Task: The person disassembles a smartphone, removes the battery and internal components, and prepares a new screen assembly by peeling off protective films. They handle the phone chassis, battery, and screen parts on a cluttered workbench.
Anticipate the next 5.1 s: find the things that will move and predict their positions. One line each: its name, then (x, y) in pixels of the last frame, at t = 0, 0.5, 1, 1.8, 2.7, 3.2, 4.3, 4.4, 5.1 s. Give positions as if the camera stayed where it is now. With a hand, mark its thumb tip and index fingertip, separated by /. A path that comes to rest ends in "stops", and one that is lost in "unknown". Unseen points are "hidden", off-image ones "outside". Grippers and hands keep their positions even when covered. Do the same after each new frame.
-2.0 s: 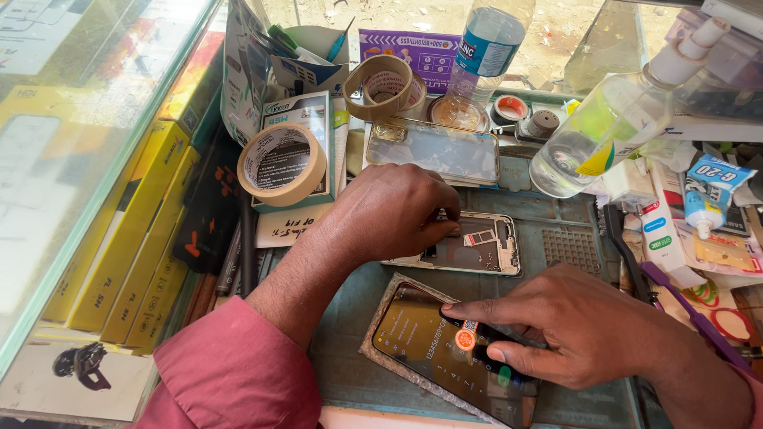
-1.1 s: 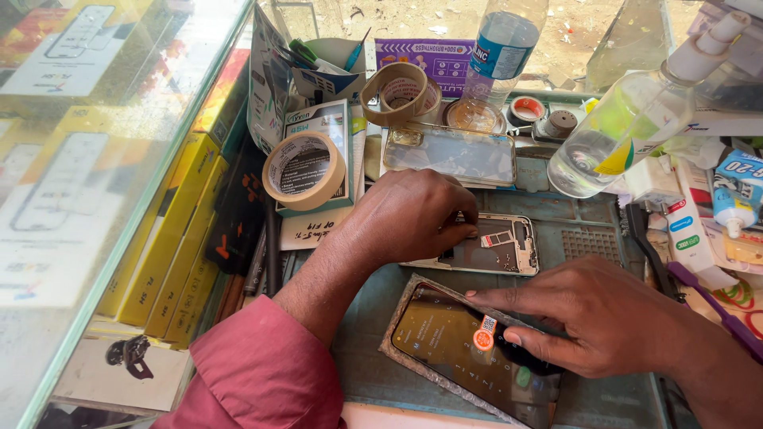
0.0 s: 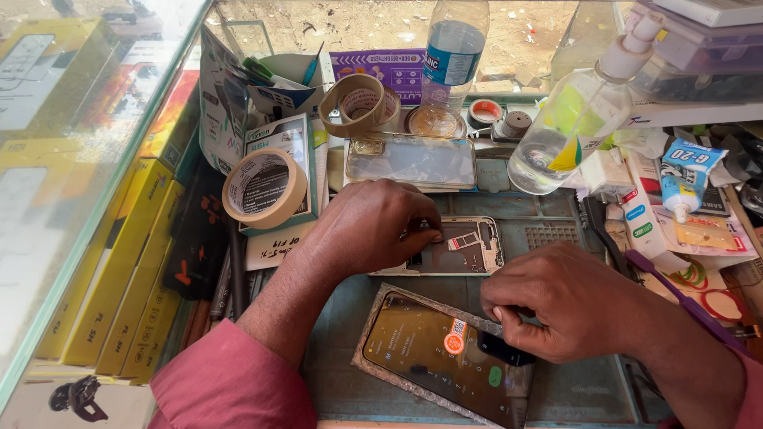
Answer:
left hand: (433, 238)/(430, 227) (433, 225)/(439, 218) (438, 211)/(434, 204) (436, 215)/(430, 212) (437, 218)/(434, 212) (412, 213)/(437, 205) (388, 231)/(401, 219) (389, 230)/(401, 221) (402, 237)/(414, 227)
right hand: (504, 318)/(509, 310) (508, 321)/(514, 309) (503, 323)/(512, 314) (527, 389)/(540, 332) (500, 353)/(523, 303) (491, 299)/(483, 260) (494, 296)/(476, 196) (493, 296)/(475, 196) (494, 298)/(472, 201)

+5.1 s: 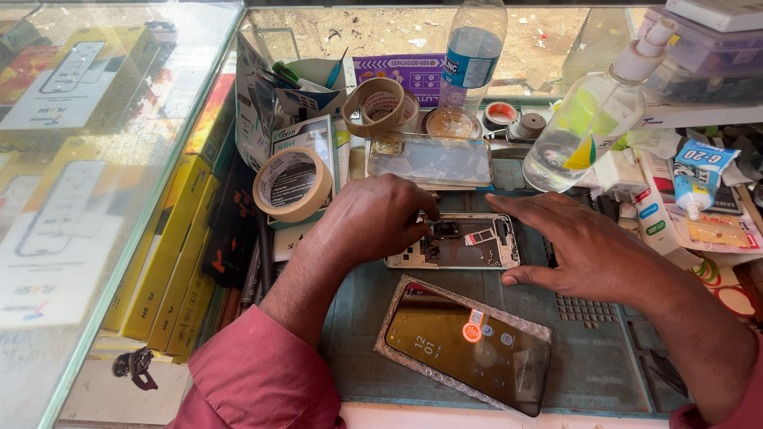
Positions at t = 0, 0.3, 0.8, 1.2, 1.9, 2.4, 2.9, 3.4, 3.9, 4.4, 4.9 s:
left hand: (420, 226)/(432, 217) (428, 231)/(439, 226) (425, 234)/(440, 225) (429, 235)/(439, 225) (438, 223)/(437, 216) (439, 231)/(441, 219) (441, 208)/(436, 194) (437, 202)/(437, 190) (436, 208)/(437, 195) (433, 211)/(441, 200) (435, 214)/(437, 205)
right hand: (507, 285)/(487, 193) (507, 283)/(488, 192) (504, 286)/(489, 195) (508, 266)/(494, 206) (575, 245)/(562, 251) (563, 236)/(538, 234) (544, 240)/(518, 230) (537, 233)/(512, 221) (537, 237)/(512, 224) (548, 228)/(524, 216) (559, 230)/(577, 222)

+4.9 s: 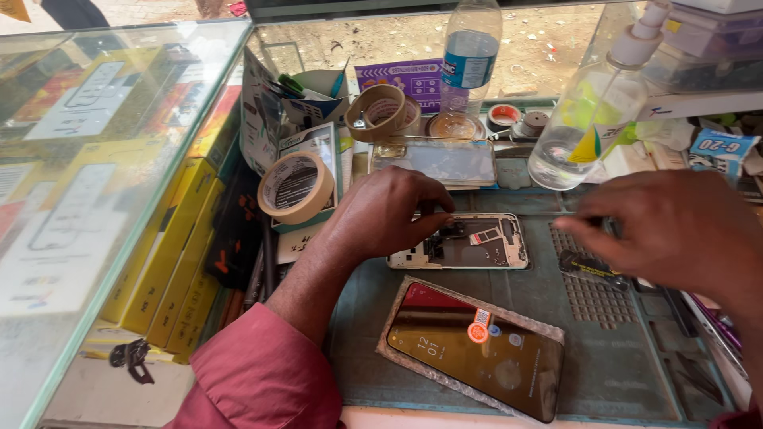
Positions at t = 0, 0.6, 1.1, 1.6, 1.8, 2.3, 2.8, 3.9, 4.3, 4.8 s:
right hand: (574, 232)/(593, 224) (559, 209)/(584, 212) (533, 261)/(542, 257) (563, 371)/(595, 315) (563, 377)/(596, 321) (550, 361)/(585, 305) (521, 316)/(544, 301) (528, 276)/(513, 258) (518, 283)/(505, 269) (525, 284)/(507, 271)

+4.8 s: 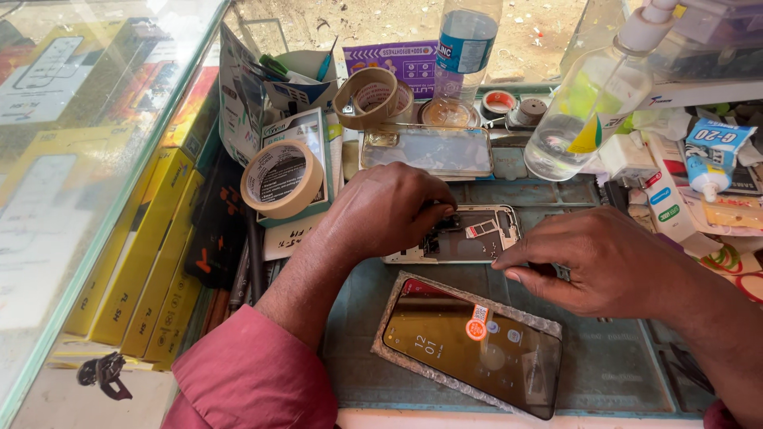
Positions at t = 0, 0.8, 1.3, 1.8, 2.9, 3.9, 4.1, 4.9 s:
right hand: (518, 280)/(500, 267) (522, 313)/(533, 299) (540, 340)/(524, 344) (553, 363)/(555, 365) (493, 327)/(494, 305) (454, 376)/(470, 295) (458, 376)/(471, 291) (463, 355)/(438, 299)

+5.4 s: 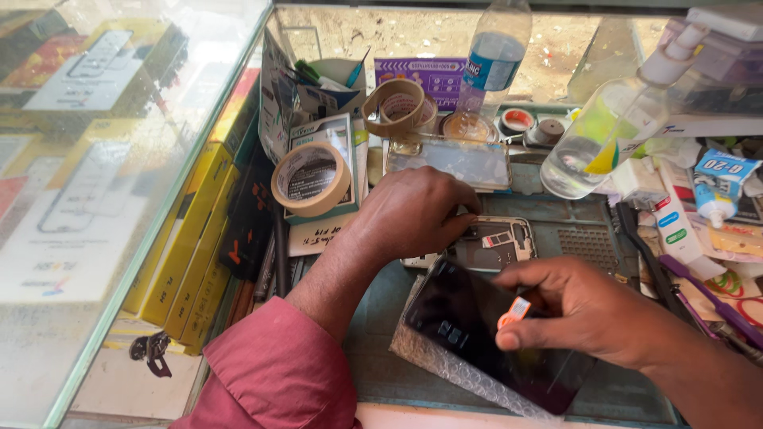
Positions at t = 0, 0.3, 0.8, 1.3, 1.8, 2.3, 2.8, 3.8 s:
black smartphone with exposed battery on its back: (498, 335) (531, 242) (545, 210) (556, 199) (549, 201) (546, 216) (523, 216) (491, 210)
left hand: (469, 220)/(470, 213) (455, 171)/(461, 180) (527, 216)/(527, 214) (538, 222)/(498, 184) (545, 226)/(522, 189) (513, 221)/(533, 186) (509, 208)/(508, 190) (457, 169)/(435, 147)
right hand: (507, 339)/(481, 300) (551, 255)/(549, 211) (556, 224)/(553, 192) (567, 220)/(578, 189) (553, 224)/(570, 198) (550, 238)/(562, 210) (539, 241)/(547, 211) (541, 269)/(526, 229)

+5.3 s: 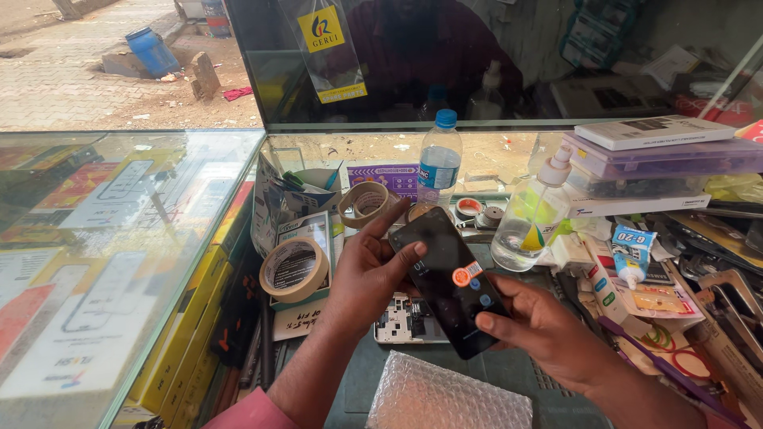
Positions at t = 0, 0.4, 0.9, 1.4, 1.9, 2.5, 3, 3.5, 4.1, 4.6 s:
black smartphone with exposed battery on its back: (448, 281) (473, 259) (459, 294) (467, 336) (454, 400) (454, 406) (457, 413) stops
left hand: (422, 247)/(408, 201) (387, 223)/(435, 238) (429, 269)/(453, 245) (455, 304)/(480, 258) (419, 265)/(439, 257) (436, 289)/(444, 268) (422, 261)/(418, 254) (428, 271)/(428, 262) (427, 275)/(427, 264) (430, 279)/(429, 267)
right hand: (481, 319)/(467, 288) (507, 293)/(505, 258) (501, 320)/(476, 281) (478, 386)/(473, 297) outside/(463, 360) outside/(468, 381) (439, 394)/(435, 377) (437, 389)/(434, 378) (438, 379)/(436, 370) (445, 387)/(438, 374)

